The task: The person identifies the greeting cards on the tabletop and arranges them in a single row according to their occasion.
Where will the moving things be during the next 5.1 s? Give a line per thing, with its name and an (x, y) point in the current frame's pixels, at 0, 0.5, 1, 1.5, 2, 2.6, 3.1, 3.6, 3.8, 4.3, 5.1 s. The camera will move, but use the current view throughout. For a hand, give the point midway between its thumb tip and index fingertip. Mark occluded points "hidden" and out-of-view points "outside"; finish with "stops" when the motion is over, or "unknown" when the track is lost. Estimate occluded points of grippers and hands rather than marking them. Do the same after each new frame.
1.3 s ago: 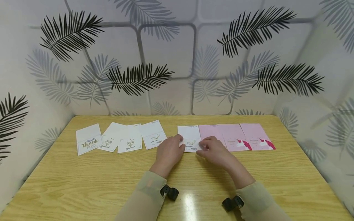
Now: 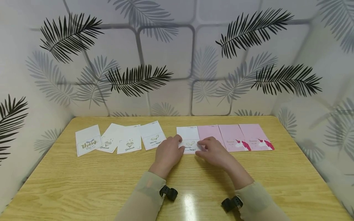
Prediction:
white greeting card with gold heart design: (153, 135) (153, 135) (153, 135) (153, 135) (153, 135) (152, 135) (153, 135) (153, 133) (154, 132) (155, 132) (160, 129)
left hand: (182, 142) (172, 135) (149, 134) (149, 137) (150, 140) unknown
right hand: (196, 145) (196, 137) (179, 134) (166, 134) (162, 133) (162, 134) (162, 133) (164, 133) (164, 132) (166, 133) (173, 132)

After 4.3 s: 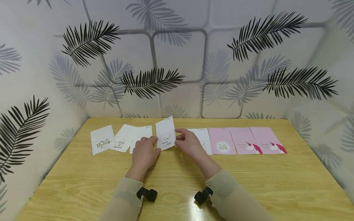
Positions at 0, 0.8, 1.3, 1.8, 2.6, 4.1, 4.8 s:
white greeting card with gold heart design: (166, 133) (171, 130) (177, 135) (177, 139) (177, 143) stops
left hand: (161, 142) (163, 133) (169, 136) (169, 139) (169, 142) (168, 140) (152, 136)
right hand: (176, 134) (183, 134) (189, 138) (189, 141) (187, 148) (185, 145) (182, 140)

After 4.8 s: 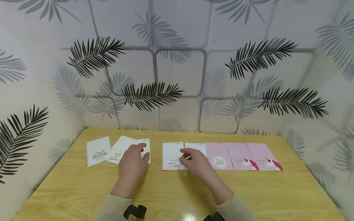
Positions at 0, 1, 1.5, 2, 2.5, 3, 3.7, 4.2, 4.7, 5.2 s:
white greeting card with gold diamond design: (139, 150) (139, 150) (139, 150) (139, 150) (139, 150) (140, 149) (141, 144) (147, 142) (150, 148) (150, 153)
left hand: (150, 147) (130, 148) (132, 152) (133, 153) (133, 153) (133, 154) (133, 146) (140, 143) (143, 148) (143, 153)
right hand: (180, 152) (157, 148) (151, 150) (149, 150) (149, 150) (150, 151) (151, 147) (159, 147) (161, 151) (159, 156)

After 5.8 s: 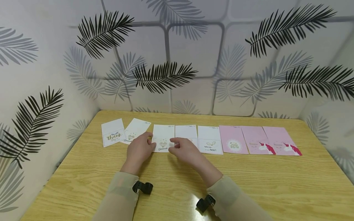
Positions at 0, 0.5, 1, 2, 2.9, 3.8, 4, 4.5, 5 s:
left hand: (156, 138) (156, 138) (156, 139) (142, 131) (131, 126) (131, 132) stops
right hand: (171, 142) (170, 142) (170, 143) (168, 136) (145, 133) stops

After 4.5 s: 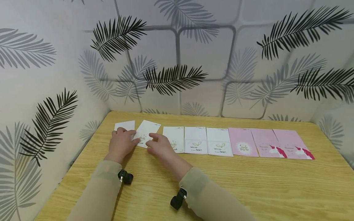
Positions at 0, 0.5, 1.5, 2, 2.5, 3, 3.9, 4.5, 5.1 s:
white greeting card with gold diamond design: (145, 134) (144, 133) (150, 129) (154, 132) (152, 136) (152, 137) (150, 139) stops
left hand: (141, 134) (141, 134) (146, 130) (148, 130) (147, 133) (147, 134) (145, 136) stops
right hand: (151, 136) (152, 135) (157, 133) (165, 135) (163, 140) (164, 140) (163, 140) (161, 142) (160, 144)

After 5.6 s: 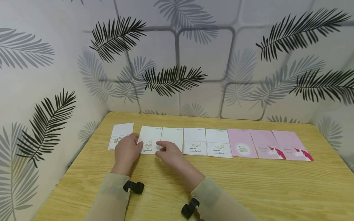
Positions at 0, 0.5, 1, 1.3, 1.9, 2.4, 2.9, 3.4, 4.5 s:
left hand: (144, 138) (143, 137) (128, 132) (120, 130) (113, 135) (115, 138) (117, 140) stops
right hand: (159, 145) (159, 144) (156, 138) (149, 136) (137, 138) (133, 140) (132, 141) stops

